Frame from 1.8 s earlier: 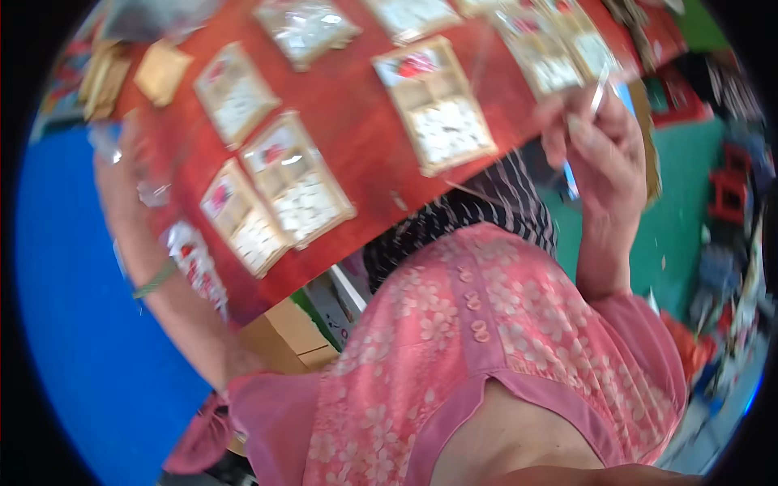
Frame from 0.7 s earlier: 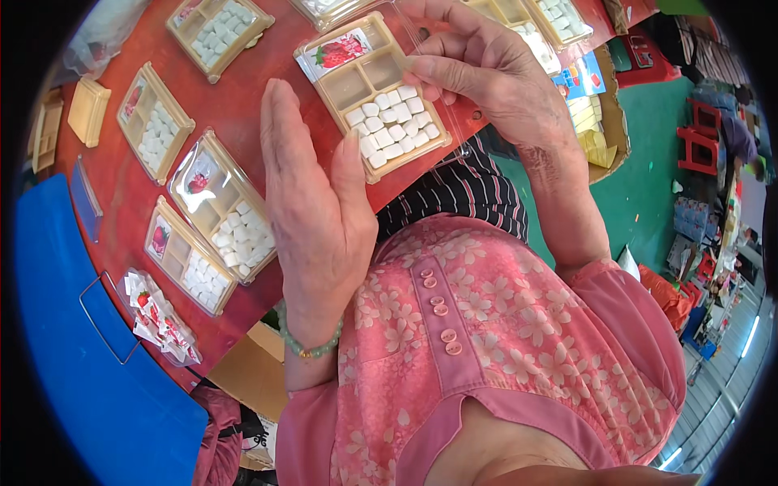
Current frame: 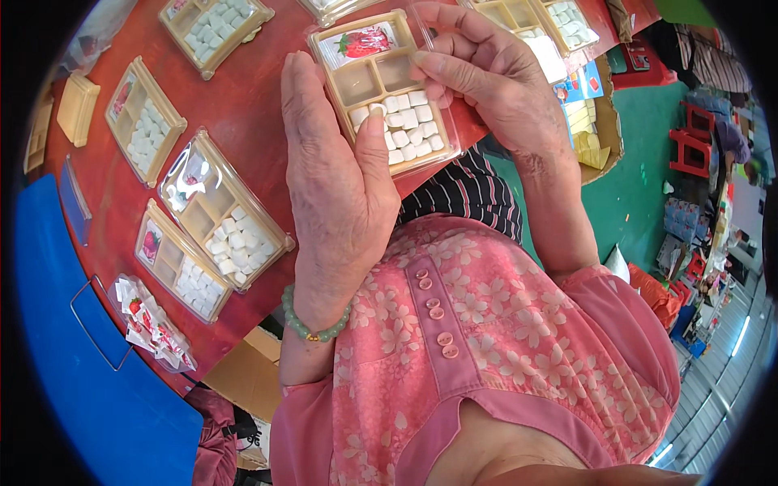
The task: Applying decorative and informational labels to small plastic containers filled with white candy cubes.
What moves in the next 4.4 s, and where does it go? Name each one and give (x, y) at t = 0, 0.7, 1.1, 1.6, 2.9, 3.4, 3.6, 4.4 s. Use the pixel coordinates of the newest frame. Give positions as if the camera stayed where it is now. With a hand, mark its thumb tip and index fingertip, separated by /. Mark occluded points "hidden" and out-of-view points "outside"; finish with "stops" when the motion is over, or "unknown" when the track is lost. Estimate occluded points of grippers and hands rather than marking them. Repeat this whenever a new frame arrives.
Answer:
clear plastic lid: (387, 92) (371, 91) (360, 83) (364, 78) (361, 97) stops
beige tray of white candy cubes: (384, 95) (371, 94) (360, 86) (363, 78) (361, 97) stops
left hand: (366, 113)/(310, 56) (374, 119)/(326, 65) (371, 130)/(320, 69) (371, 134)/(327, 80) (187, 192)/(188, 212) (192, 218)/(194, 209) (187, 254)/(193, 234) unknown
right hand: (430, 57)/(414, 14) (406, 71)/(408, 31) (400, 71)/(406, 43) (392, 114)/(374, 53) (485, 46)/(483, 29) unknown

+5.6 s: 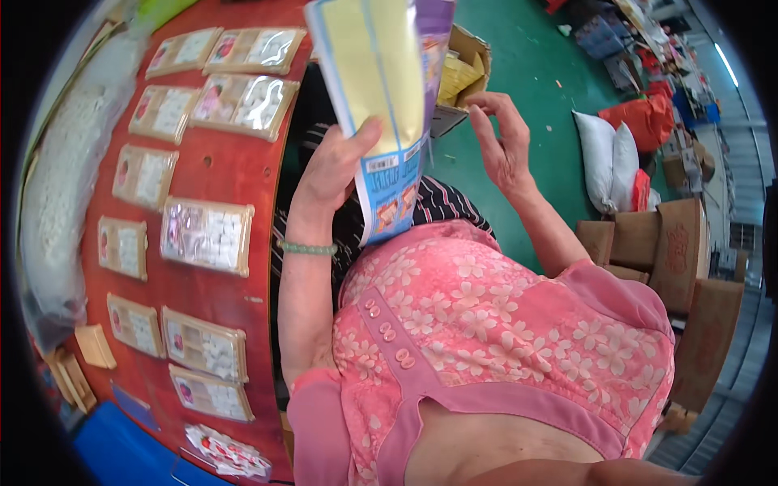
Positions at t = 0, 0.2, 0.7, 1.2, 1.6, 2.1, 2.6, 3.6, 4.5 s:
colorful sheet of labels: (387, 103) (391, 86) (410, 82) (338, 194) (366, 189) (347, 203) (317, 214) (325, 205) (325, 206)
purple label strip: hidden hidden hidden hidden hidden hidden (324, 211) (318, 246) (326, 244)
left hand: (378, 119)/(397, 115) (375, 145)/(387, 124) (439, 104)/(451, 97) (340, 247)/(345, 229) (270, 283)/(276, 271) (303, 272)/(301, 258) (318, 264)/(326, 264) (317, 263)/(337, 264) (332, 262)/(332, 270)
right hand: (475, 113)/(472, 105) (474, 87)/(457, 88) (488, 75)/(467, 70) (361, 213)/(354, 182) (346, 248)/(333, 223) (350, 211)/(339, 180) (336, 223)/(334, 219) (337, 261)/(331, 255) (347, 253)/(339, 251)

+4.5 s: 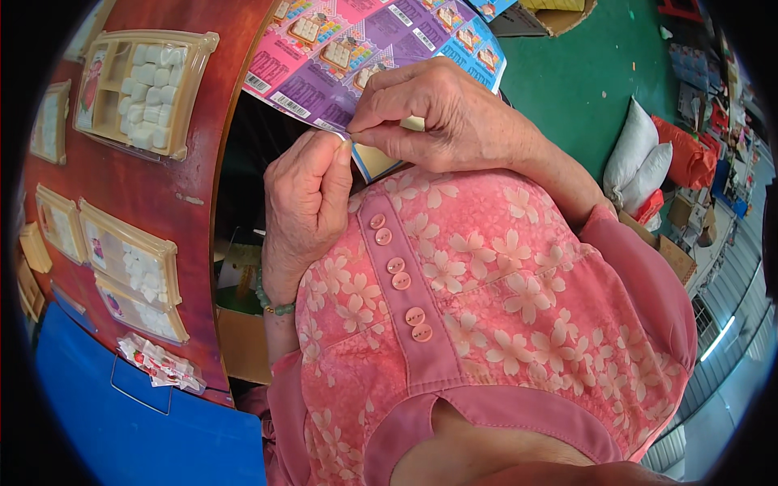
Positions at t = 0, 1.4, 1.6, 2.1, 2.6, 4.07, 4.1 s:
colorful sheet of labels: (371, 55) (368, 72) (370, 73) (361, 75) (362, 75) (376, 64) (377, 63)
purple label strip: (344, 115) (336, 122) (336, 123) (348, 119) (354, 118) (371, 107) (371, 104)
left hand: (345, 146)/(339, 157) (310, 145)/(338, 138) (310, 141)/(337, 132) (331, 148)/(354, 143) (351, 150)/(362, 163) (368, 152)/(367, 162) (367, 149)/(368, 162)
right hand: (373, 139)/(361, 131) (363, 156)/(353, 141) (364, 158)/(353, 142) (377, 156)/(369, 138) (382, 151)/(371, 140) (391, 158)/(385, 152) (388, 157)/(383, 150)

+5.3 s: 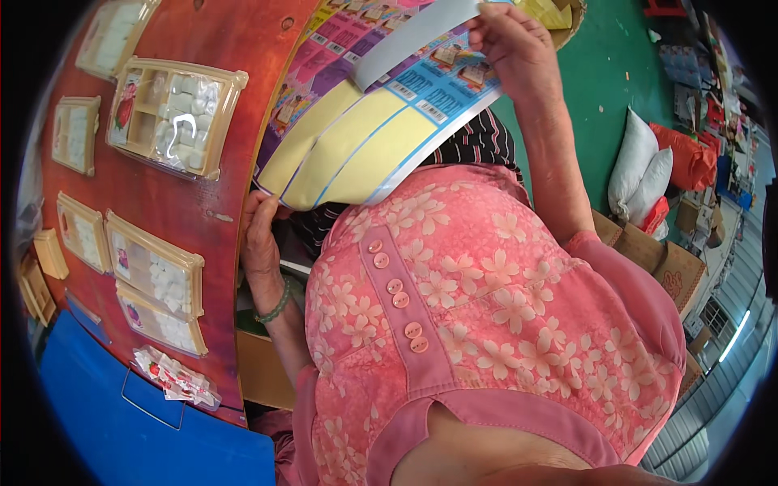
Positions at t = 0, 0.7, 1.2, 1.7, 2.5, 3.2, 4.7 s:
colorful sheet of labels: (371, 115) (322, 117) (306, 137) (303, 147) (302, 142) (302, 129) (302, 129)
purple label strip: (413, 36) (510, 4) (478, 16) outside (300, 88) (117, 43) outside
left hand: (272, 197)/(278, 200) (205, 245)/(186, 236) (210, 245)/(190, 243) (230, 241)/(219, 239) (261, 153)/(298, 103) (72, 238)/(76, 199) (148, 19)/(170, 10)
right hand: (493, 11)/(482, 16) (576, 8)/outside (555, 5)/(540, 3) outside (369, 184)/(376, 164) unknown

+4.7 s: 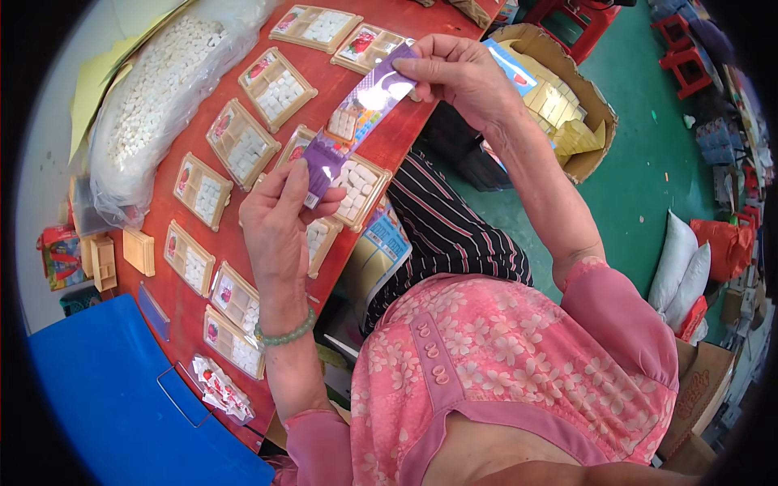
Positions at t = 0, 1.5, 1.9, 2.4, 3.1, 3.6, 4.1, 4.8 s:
purple label strip: (359, 119) (374, 51) (375, 52) (375, 55) (382, 50) (387, 49) (421, 79) (433, 97)
beige tray of white candy cubes: (368, 50) (368, 50) (368, 50) (368, 50) (382, 65) (379, 68) (417, 100) (433, 112)
left hand: (298, 167)/(308, 162) (346, 75)/(343, 83) (347, 77)/(349, 88) (353, 76)/(348, 89) (360, 74)/(355, 86) (360, 74)/(358, 84) (395, 79)/(379, 92) (413, 95)/(389, 98)
right hand: (400, 69)/(398, 68) (392, 24)/(403, 19) (393, 27)/(403, 20) (392, 28)/(407, 16) (387, 33)/(412, 15) (383, 45)/(415, 7) (445, 79)/(479, 54) (477, 115)/(475, 115)

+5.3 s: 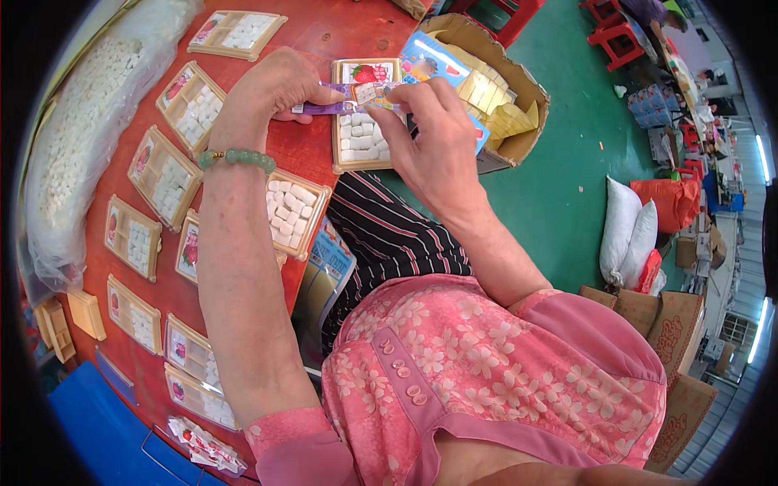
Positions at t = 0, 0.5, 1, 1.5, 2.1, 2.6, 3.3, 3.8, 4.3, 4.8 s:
purple label strip: (362, 96) (359, 96) (358, 99) (356, 106) (377, 135) (393, 183) (401, 199) (396, 201) (391, 221) (384, 260)
beige tray of white candy cubes: (367, 114) (366, 115) (365, 117) (361, 130) (383, 157) (402, 190) (409, 206) (405, 198) (392, 215) (408, 286)
left hand: (343, 101)/(318, 105) (344, 98)/(318, 102) (343, 99)/(317, 104) (335, 102)/(316, 109) (356, 135)/(350, 139) (367, 202)/(372, 188) (379, 223)/(333, 162) (379, 219)/(354, 201) (379, 233)/(370, 215) (385, 280)/(375, 249)
right hand: (382, 107)/(403, 99) (386, 95)/(398, 103) (384, 96)/(375, 104) (382, 107)/(366, 108) (416, 141)/(387, 126) (433, 177)/(397, 162) (432, 192)/(405, 179) (426, 196)/(405, 181) (407, 221)/(387, 201) (405, 285)/(401, 258)

